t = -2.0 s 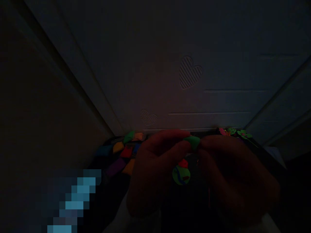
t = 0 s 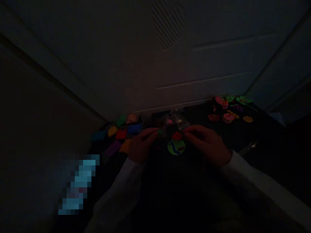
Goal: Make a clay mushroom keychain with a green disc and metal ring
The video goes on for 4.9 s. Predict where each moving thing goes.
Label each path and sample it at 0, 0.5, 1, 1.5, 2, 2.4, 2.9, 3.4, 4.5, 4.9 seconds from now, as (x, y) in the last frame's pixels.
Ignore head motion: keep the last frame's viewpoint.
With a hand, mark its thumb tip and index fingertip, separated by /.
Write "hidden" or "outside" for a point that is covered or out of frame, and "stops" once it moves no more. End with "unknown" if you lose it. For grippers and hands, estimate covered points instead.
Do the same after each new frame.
small green clay piece: (160, 133) (165, 139) stops
left hand: (159, 132)/(160, 130) (164, 140)/(163, 137) stops
right hand: (185, 134)/(182, 132) (188, 141)/(184, 140) (188, 141)/(185, 141) (189, 141)/(185, 140) (189, 140)/(185, 139) (189, 140)/(185, 140) (189, 141)/(185, 140) (189, 140)/(186, 141) (191, 138)/(187, 138) (192, 138)/(187, 138)

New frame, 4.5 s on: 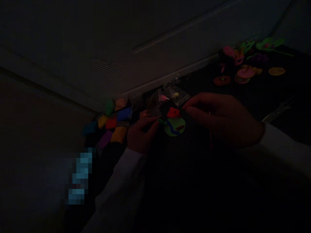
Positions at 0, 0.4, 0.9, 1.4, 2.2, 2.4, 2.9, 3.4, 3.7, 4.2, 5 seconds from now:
small green clay piece: (161, 122) (160, 121) (159, 121) (155, 120) (160, 121) (161, 121) (161, 121) (148, 115) (71, 66) hidden hidden
left hand: (158, 122)/(158, 119) (158, 122)/(158, 119) (158, 122)/(157, 119) (153, 120)/(151, 117) (158, 122)/(156, 119) (158, 122)/(158, 119) (159, 123)/(158, 119) (147, 117)/(146, 114) (59, 68)/(75, 68) unknown
right hand: (188, 110)/(182, 111) (189, 110)/(182, 112) (188, 110)/(183, 112) (189, 111)/(183, 112) (188, 110)/(183, 113) (188, 111)/(183, 112) (188, 111)/(183, 113) (188, 111)/(184, 110) (166, 92)/(156, 68) unknown

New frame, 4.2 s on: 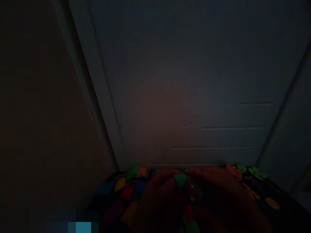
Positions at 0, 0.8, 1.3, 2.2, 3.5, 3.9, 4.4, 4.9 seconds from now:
small green clay piece: (180, 181) (181, 172) (179, 172) (185, 175) stops
left hand: (178, 180)/(179, 175) (177, 169)/(180, 169) (180, 172)/(181, 172) (182, 170)/(186, 172) (183, 175)/(182, 169) (184, 172)/(184, 169) stops
right hand: (194, 201)/(199, 178) (197, 181)/(194, 172) (208, 170)/(207, 157) (197, 179)/(200, 171) (194, 185)/(196, 177) (193, 185)/(193, 178) (196, 185)/(195, 178) (194, 182)/(193, 176)

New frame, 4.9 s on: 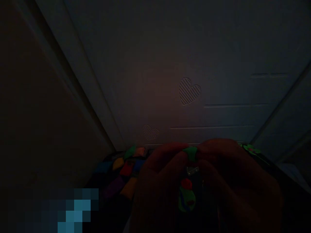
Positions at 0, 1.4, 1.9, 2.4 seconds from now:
left hand: (189, 150)/(187, 148) (193, 155)/(189, 149) (192, 156)/(189, 150) (191, 157)/(187, 150)

